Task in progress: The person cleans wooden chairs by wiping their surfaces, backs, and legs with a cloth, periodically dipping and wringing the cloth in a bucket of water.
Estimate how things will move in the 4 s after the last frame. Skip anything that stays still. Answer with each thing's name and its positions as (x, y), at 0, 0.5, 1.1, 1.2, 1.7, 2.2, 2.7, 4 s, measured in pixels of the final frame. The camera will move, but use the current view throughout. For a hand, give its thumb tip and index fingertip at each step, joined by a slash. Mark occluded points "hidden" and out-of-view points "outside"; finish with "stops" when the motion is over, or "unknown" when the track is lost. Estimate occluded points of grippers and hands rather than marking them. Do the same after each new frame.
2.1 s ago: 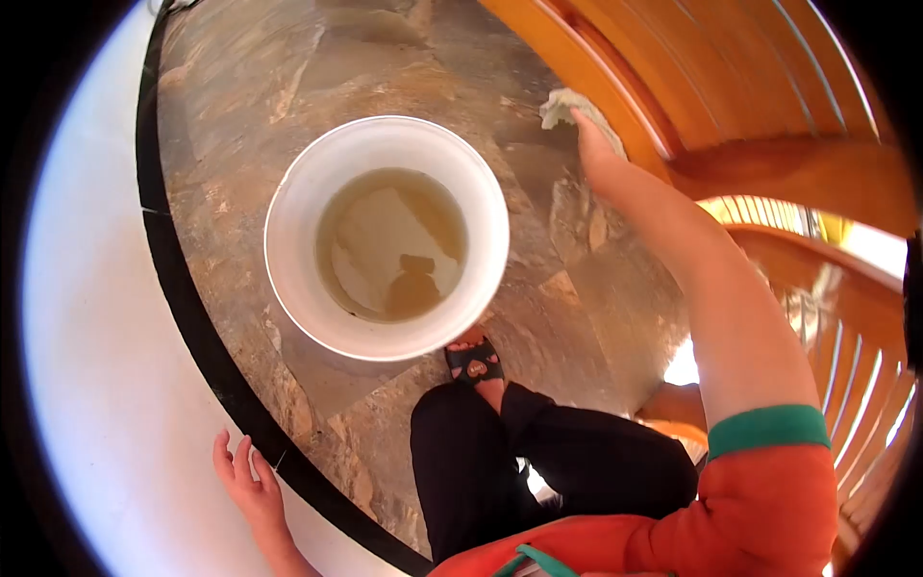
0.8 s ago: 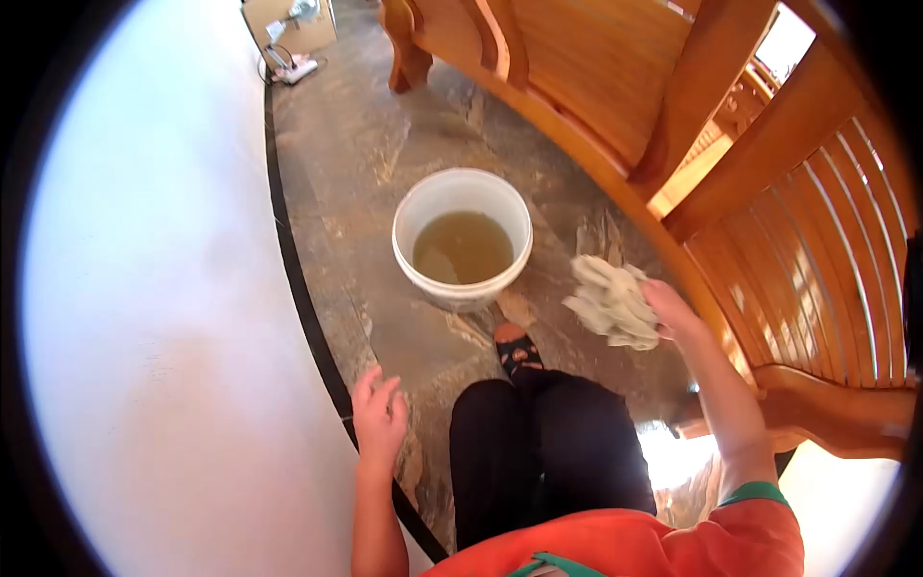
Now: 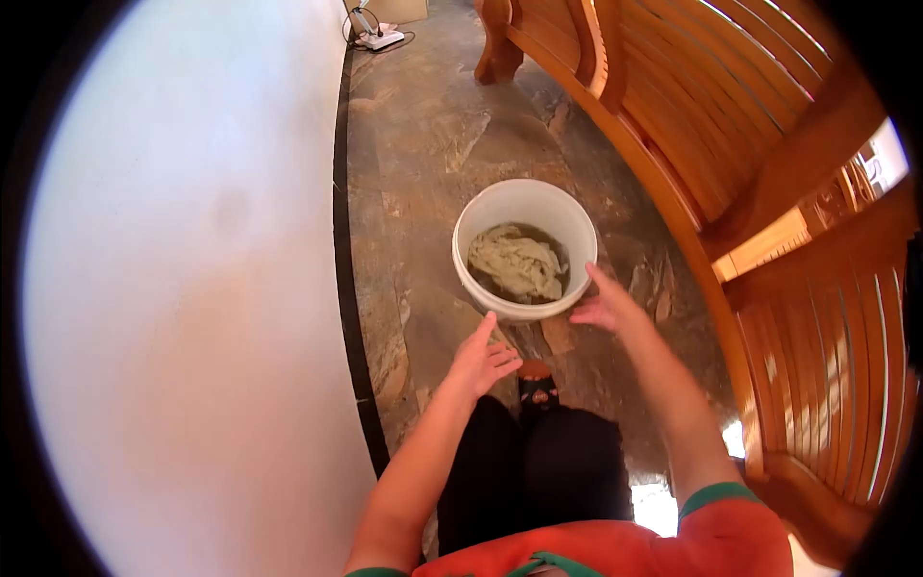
white plastic bucket: (525, 250) (510, 219) (452, 149) (444, 143) (427, 108) (424, 87) stops
pale yellow cleaning cloth: (515, 263) (515, 263) (515, 263) (515, 263) (515, 263) (435, 153) (421, 128) (408, 126)
left hand: (492, 315)/(489, 328) (496, 261)/(500, 266) (434, 178)/(435, 185) (425, 169)/(425, 177) (393, 125)/(392, 135) (438, 142)/(444, 132) (415, 89)/(421, 86) (412, 74)/(410, 86)
right hand: (588, 264)/(587, 282) (559, 246)/(548, 236) (489, 163)/(482, 166) (480, 156)/(474, 160) (447, 130)/(444, 142) (451, 121)/(452, 135) (426, 82)/(440, 66) (418, 73)/(420, 84)

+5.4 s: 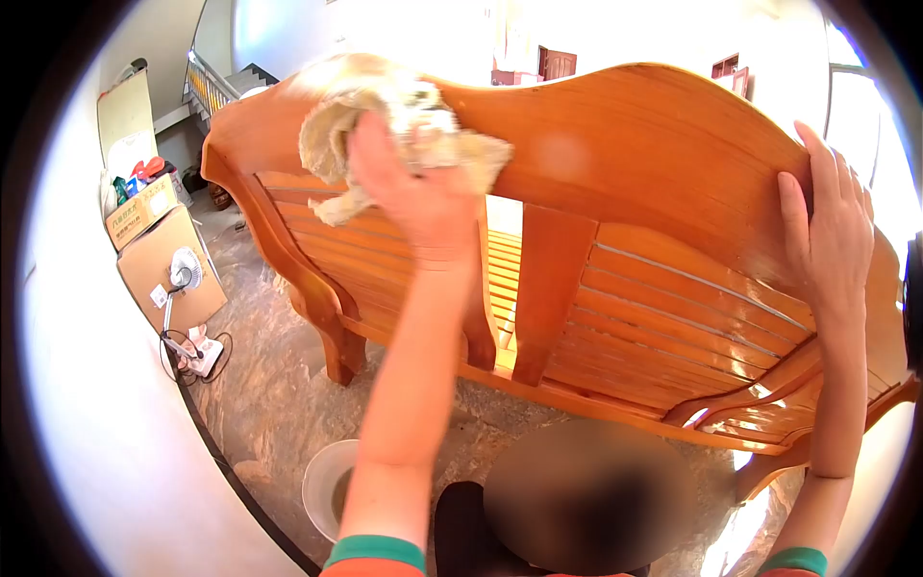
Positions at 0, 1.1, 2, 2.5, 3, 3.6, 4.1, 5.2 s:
pale yellow cleaning cloth: (397, 140) (525, 353) (575, 325) (501, 371) (503, 383) (487, 394) (557, 420) (448, 376)
left hand: (439, 141)/(384, 120) (550, 352)/(518, 339) (610, 343)/(612, 321) (517, 376)/(510, 363) (531, 386)/(512, 375) (512, 393)/(500, 383) (548, 399)/(542, 395) (479, 374)/(469, 362)
right hand: (797, 169)/(802, 133) (824, 141)/(818, 131) (797, 149)/(809, 160) (806, 144)/(812, 152) (796, 162)/(800, 168) (783, 179)/(810, 140) (739, 274)/(759, 246) (723, 276)/(742, 242)

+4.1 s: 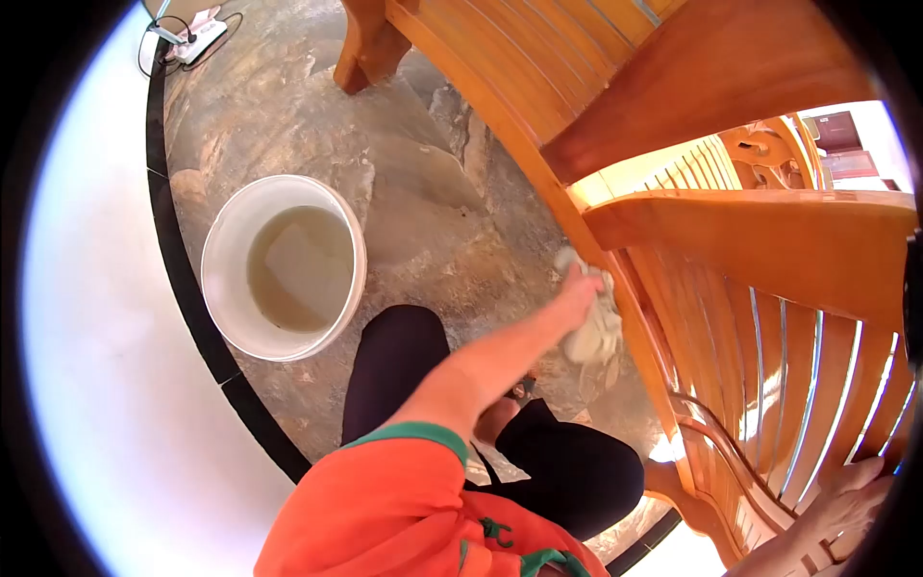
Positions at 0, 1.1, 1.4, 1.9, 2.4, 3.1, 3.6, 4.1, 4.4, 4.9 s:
pale yellow cleaning cloth: (591, 310) (504, 155) (497, 140) (496, 132) (620, 47) hidden hidden hidden hidden hidden
left hand: (601, 277)/(593, 262) (545, 179)/(543, 154) (516, 137)/(511, 117) (527, 140)/(521, 128) (715, 137)/(720, 80) unknown

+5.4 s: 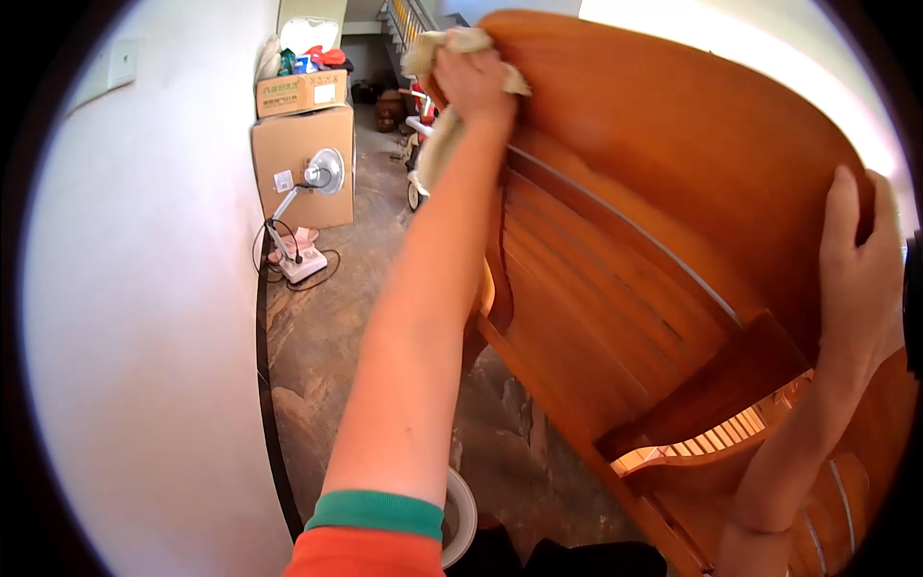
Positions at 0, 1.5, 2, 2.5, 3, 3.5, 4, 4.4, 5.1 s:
white plastic bucket: (456, 516) (456, 516) (456, 516) (456, 516) (456, 516) (456, 516) (456, 516) (456, 516) (403, 515)
pale yellow cleaning cloth: (459, 72) (453, 242) (674, 382) (491, 245) (627, 385) (550, 390) (588, 466) (526, 481) (570, 415)
left hand: (490, 52)/(470, 40) (474, 205)/(457, 220) (696, 383)/(707, 363) (528, 243)/(495, 224) (667, 396)/(652, 356) (574, 368)/(557, 364) (599, 447)/(587, 436) (542, 495)/(535, 472) (343, 501)/(341, 483)
right hand: (841, 179)/(857, 178) (839, 190)/(859, 181) (847, 191)/(865, 177) (831, 193)/(851, 183) (843, 214)/(868, 215) (821, 177)/(849, 205) (777, 386)/(813, 327) (548, 459)/(524, 455) (573, 434)/(563, 421)

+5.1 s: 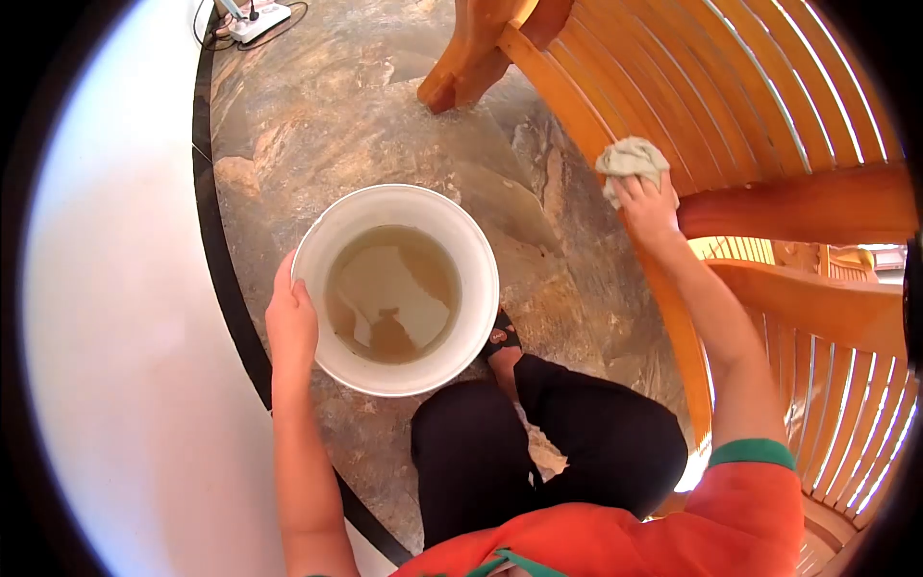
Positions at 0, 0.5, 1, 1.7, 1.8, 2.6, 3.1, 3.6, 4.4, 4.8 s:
pale yellow cleaning cloth: (632, 166) (569, 144) (507, 89) (495, 78) (484, 93) (460, 104) (420, 22) (420, 88) outside outside
right hand: (632, 193)/(620, 171) (579, 171)/(577, 167) (516, 112)/(515, 108) (507, 69)/(498, 73) (495, 78)/(485, 80) (467, 93)/(458, 93) (429, 37)/(425, 25) (418, 109)/(415, 102) (450, 12)/(451, 1) outside

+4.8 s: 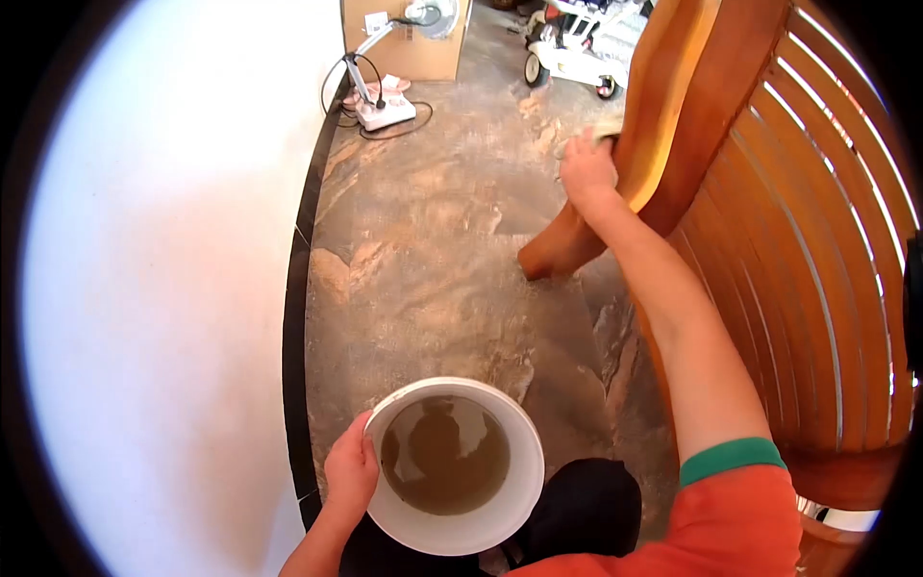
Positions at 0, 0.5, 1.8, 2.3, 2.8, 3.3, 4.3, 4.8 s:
pale yellow cleaning cloth: (588, 144) (587, 227) (638, 9) (641, 238) (690, 398) (658, 521) (670, 520) (662, 568)
right hand: (572, 175)/(575, 165) (584, 251)/(586, 245) outside (640, 265)/(639, 262) (680, 425)/(676, 419) (655, 524)/(659, 516) (663, 546)/(673, 536) (648, 575)/(657, 569)

